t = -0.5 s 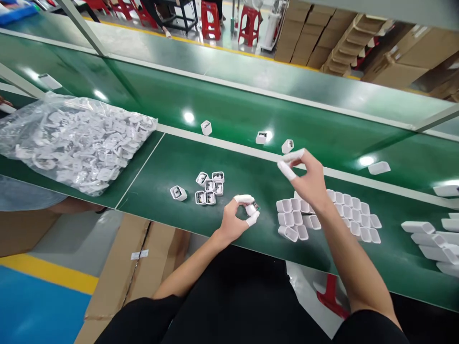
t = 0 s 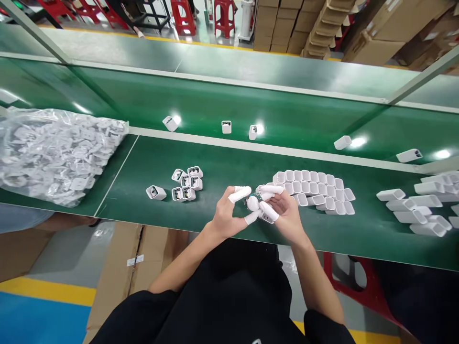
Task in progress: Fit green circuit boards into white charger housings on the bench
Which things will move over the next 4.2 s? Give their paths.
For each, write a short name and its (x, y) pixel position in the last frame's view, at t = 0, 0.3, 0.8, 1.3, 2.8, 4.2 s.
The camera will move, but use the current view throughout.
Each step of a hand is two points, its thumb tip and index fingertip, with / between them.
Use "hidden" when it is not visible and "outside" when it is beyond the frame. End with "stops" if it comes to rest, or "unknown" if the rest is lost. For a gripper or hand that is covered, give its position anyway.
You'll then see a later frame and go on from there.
green circuit board: (256, 198) (265, 196) (301, 168) outside hidden (301, 136)
white charger housing: (343, 142) (343, 142) (343, 142) (322, 137) (285, 141) (279, 140)
left hand: (258, 209)/(251, 191) (271, 209)/(264, 192) (303, 169)/(290, 162) (324, 144)/(319, 132) (291, 152)/(296, 129) (293, 163)/(306, 117)
right hand: (260, 203)/(260, 190) (275, 200)/(276, 185) (299, 177)/(298, 169) outside unknown

